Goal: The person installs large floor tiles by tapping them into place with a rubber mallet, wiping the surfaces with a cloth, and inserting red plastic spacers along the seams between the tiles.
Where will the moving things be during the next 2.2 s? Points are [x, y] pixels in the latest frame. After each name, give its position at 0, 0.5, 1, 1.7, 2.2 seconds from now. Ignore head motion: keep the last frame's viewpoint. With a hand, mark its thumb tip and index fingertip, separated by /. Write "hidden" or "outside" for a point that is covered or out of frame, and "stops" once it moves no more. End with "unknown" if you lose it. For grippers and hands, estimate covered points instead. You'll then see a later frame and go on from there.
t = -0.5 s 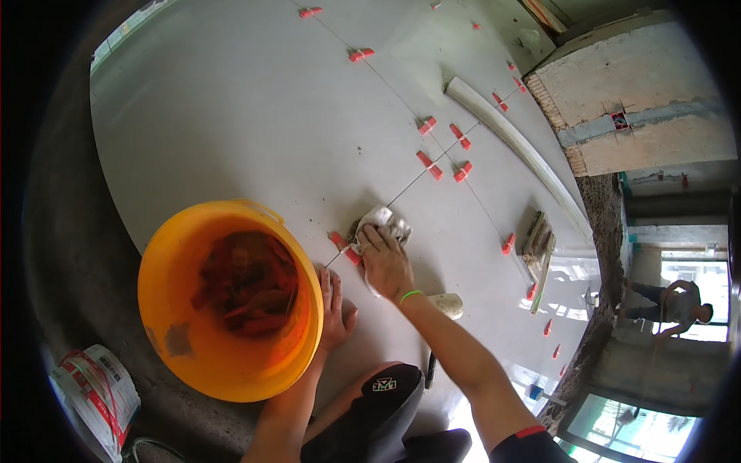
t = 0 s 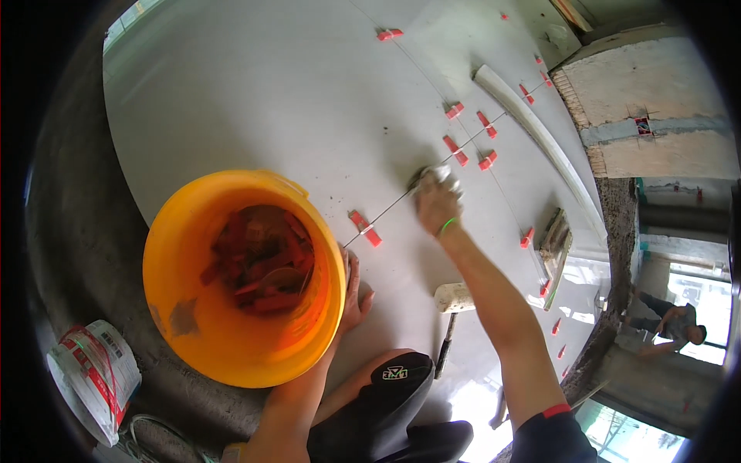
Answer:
dirty white cloth: [435, 182] [446, 173] [409, 238] [310, 329] [327, 341]
left hand: [371, 293]/[354, 259] [370, 293]/[351, 259] [364, 284]/[353, 256] [299, 348]/[304, 331] [306, 356]/[317, 340]
right hand: [423, 202]/[426, 183] [435, 184]/[436, 169] [390, 251]/[394, 228] [488, 413]/[484, 406] [455, 431]/[452, 425]

